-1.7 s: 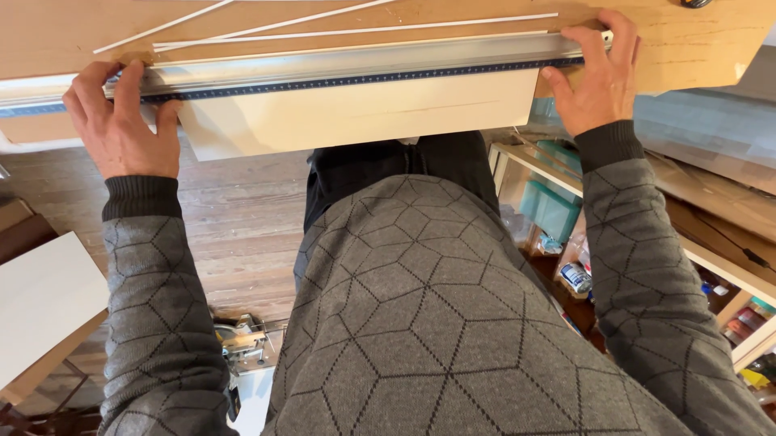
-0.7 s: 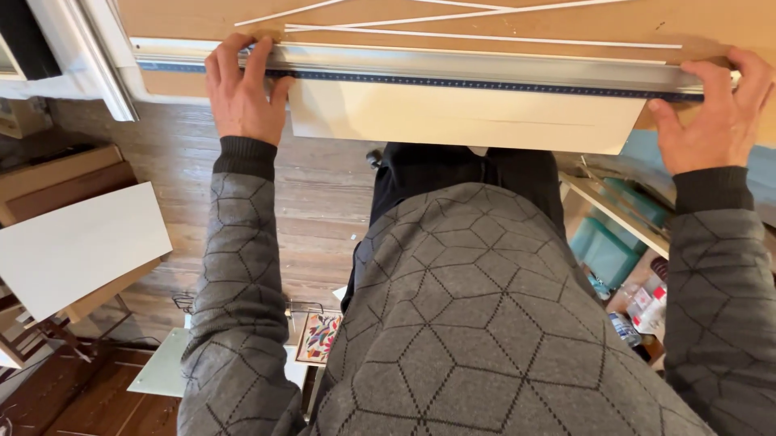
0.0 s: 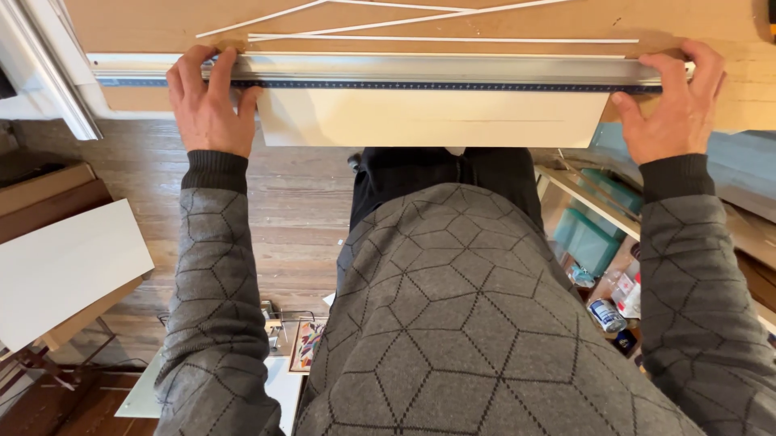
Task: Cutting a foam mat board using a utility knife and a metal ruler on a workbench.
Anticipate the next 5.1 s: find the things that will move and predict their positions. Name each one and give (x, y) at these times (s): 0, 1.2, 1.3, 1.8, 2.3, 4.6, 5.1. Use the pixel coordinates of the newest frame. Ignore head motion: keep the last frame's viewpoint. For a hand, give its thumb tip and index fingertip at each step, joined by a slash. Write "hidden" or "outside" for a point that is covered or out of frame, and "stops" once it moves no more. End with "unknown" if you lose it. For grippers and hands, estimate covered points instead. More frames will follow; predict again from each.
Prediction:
long metal ruler with blue scale: (388, 71) (377, 70) (373, 69) (353, 61) (319, 56) (344, 65) (344, 67)
left hand: (252, 97)/(231, 57) (273, 100)/(254, 67) (310, 102)/(294, 70) (399, 93)/(374, 53) (361, 59)/(310, 41) (376, 63)/(282, 54) (375, 64)/(282, 55)
right hand: (627, 110)/(647, 77) (618, 103)/(657, 60) (617, 102)/(659, 54) (612, 93)/(656, 32) (658, 27)/outside unknown

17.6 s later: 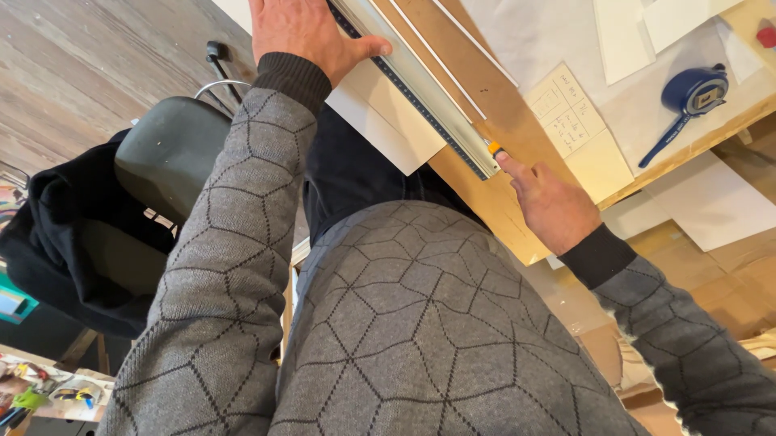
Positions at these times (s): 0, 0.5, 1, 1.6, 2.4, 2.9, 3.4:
long metal ruler with blue scale: hidden hidden (389, 48) (359, 13) (386, 68) stops
black and orange utility knife: (497, 153) (513, 159) (563, 173) (628, 203) stops
bunch of thin white mat board strips: (446, 42) (446, 42) (446, 42) (446, 42) (425, 54) (444, 64) (446, 36)
right hand: (513, 189)/(504, 158) (529, 192)/(524, 160) (546, 204)/(584, 174) (493, 185)/(519, 169) (492, 149)/(510, 147) (513, 143)/(520, 142) (489, 88)/(508, 86)

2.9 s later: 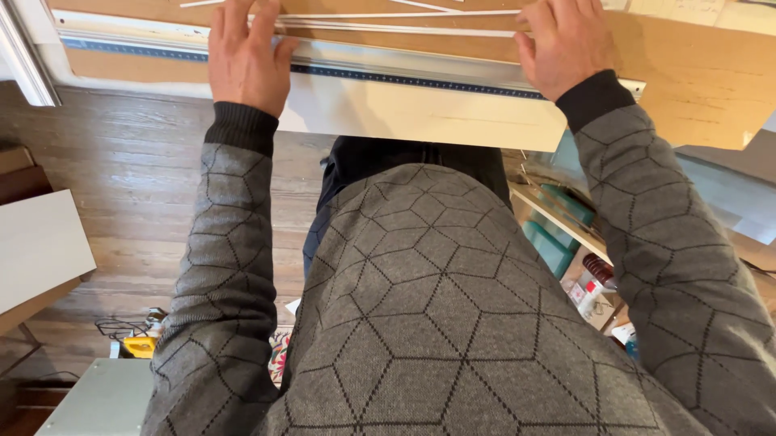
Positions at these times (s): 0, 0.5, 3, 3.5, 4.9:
long metal ruler with blue scale: (358, 61) (358, 61) (392, 85) (401, 82) (392, 81)
bunch of thin white mat board strips: (400, 23) (399, 3) hidden hidden hidden
left hand: (288, 44)/(275, 5) (327, 12)/outside outside (251, 104)/(229, 51) (256, 91)/(234, 48)
right hand: (532, 40)/(535, 33) (474, 12)/outside (593, 123)/(625, 102) (596, 130)/(622, 103) (604, 135)/(625, 108)

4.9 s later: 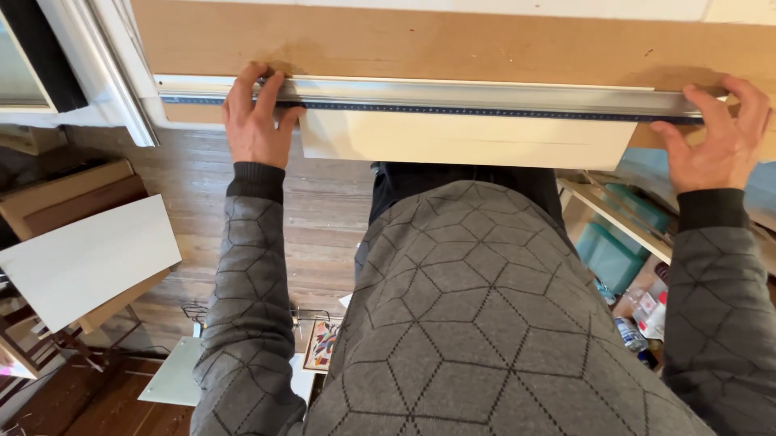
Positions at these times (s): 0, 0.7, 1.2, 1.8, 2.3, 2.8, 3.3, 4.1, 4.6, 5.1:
long metal ruler with blue scale: (424, 97) (420, 98) (420, 99) (434, 99) (437, 100) (421, 95) (387, 84) (425, 76) hidden hidden
left hand: (298, 113)/(279, 76) (298, 114)/(278, 77) (299, 113)/(280, 79) (297, 118)/(283, 83) (298, 119)/(282, 85) (343, 121)/(324, 86) (424, 112)/(398, 75) (375, 63)/(339, 65) unknown
right hand: (666, 141)/(692, 111) (666, 143)/(691, 113) (666, 142)/(691, 112) (662, 133)/(695, 105) (663, 134)/(696, 104) (664, 134)/(692, 100) (655, 129)/(686, 98) (772, 19)/outside outside outside

